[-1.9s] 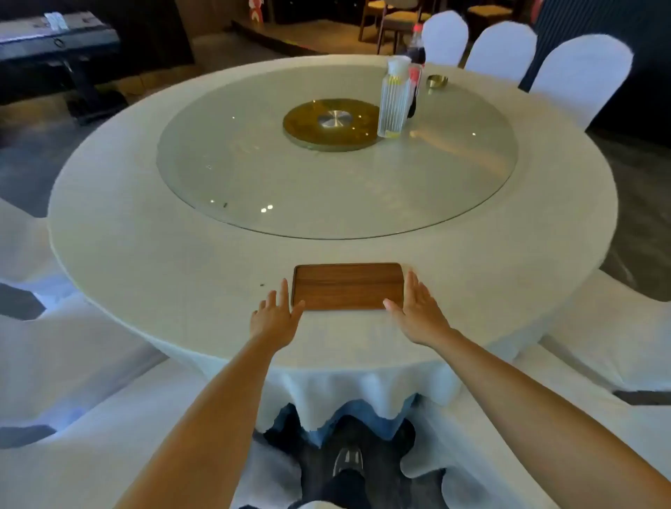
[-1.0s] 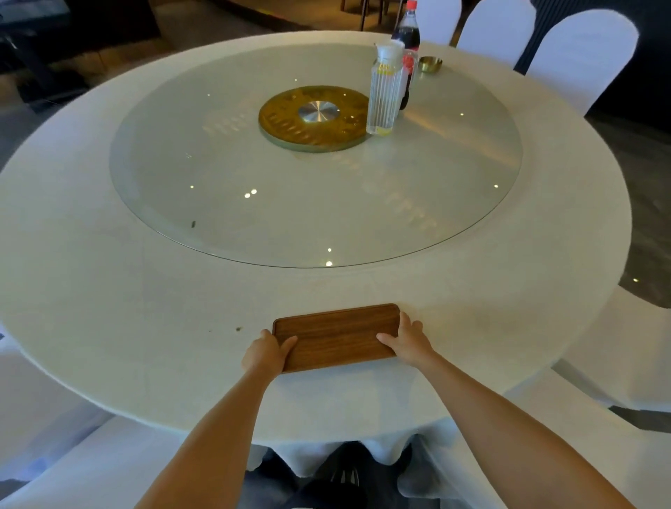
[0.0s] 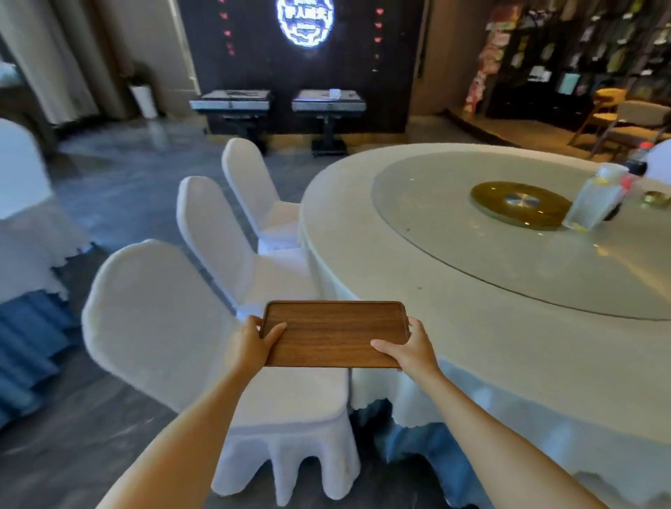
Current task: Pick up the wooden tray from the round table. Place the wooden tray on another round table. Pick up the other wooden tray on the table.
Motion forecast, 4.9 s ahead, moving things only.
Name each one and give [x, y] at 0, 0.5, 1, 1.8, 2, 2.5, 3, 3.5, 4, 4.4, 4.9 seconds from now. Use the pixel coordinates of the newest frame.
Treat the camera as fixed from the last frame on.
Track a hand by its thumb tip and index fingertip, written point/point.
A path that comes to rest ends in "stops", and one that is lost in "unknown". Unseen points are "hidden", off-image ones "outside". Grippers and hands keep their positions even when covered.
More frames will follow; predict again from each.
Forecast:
wooden tray: [334, 334] [42, 347] outside outside outside outside outside outside stops
left hand: [282, 323]/[264, 329] outside outside outside outside outside outside outside outside outside outside
right hand: [370, 341]/[396, 318] [84, 336]/[121, 302] outside outside outside outside outside outside outside outside outside

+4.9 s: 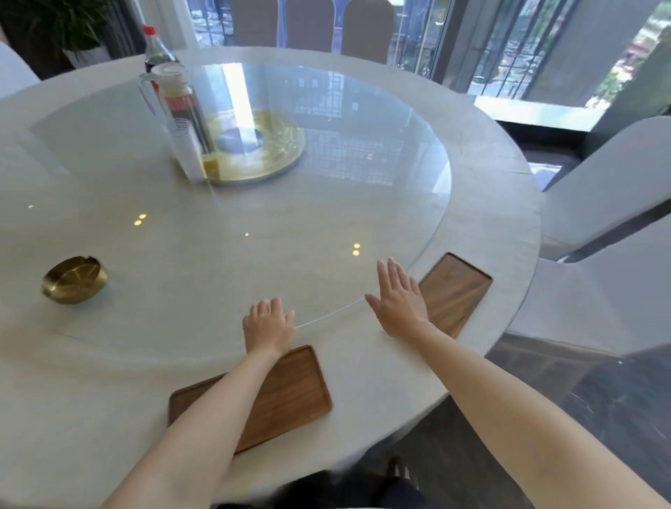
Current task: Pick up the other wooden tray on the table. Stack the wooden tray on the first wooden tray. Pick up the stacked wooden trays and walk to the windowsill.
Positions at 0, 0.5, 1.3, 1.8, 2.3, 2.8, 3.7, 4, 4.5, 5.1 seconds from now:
wooden tray with diagonal grain: [451, 295] [451, 295] [425, 308] [329, 305] [236, 377] [246, 405] [252, 398] [300, 369] [559, 360] outside
left hand: [287, 310]/[275, 302] [395, 314]/[369, 318] [374, 313]/[365, 328] [263, 299]/[253, 311] [161, 372]/[153, 390] [175, 399]/[164, 408] [203, 394]/[192, 413] [251, 351]/[234, 363] [516, 309]/[487, 310] outside
right hand: [368, 291]/[382, 258] [463, 279]/[471, 256] [457, 273]/[464, 274] [388, 271]/[386, 287] [308, 332]/[311, 353] [319, 355]/[325, 373] [299, 376]/[318, 383] [348, 362]/[367, 363] [645, 395]/[648, 403] outside

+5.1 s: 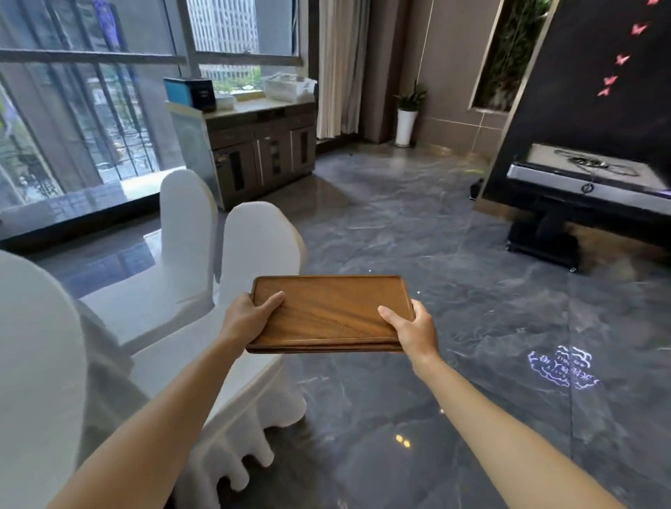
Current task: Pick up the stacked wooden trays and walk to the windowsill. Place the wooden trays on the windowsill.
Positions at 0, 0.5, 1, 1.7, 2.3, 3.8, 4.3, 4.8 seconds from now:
wooden tray with diagonal grain: [329, 312] [363, 221] [376, 167] [372, 134] [350, 117] [280, 99] [258, 98] [246, 99]
left hand: [282, 289]/[268, 302] [334, 206]/[324, 218] [354, 158]/[348, 166] [357, 129]/[350, 136] [338, 114]/[334, 120] [272, 95]/[268, 101] [251, 95]/[250, 99] [239, 97]/[237, 101]
right hand: [377, 306]/[390, 307] [393, 216]/[408, 214] [397, 161]/[407, 162] [386, 128]/[389, 127] [362, 112]/[363, 112] [286, 96]/[286, 97] [264, 95]/[263, 97] [252, 96]/[253, 99]

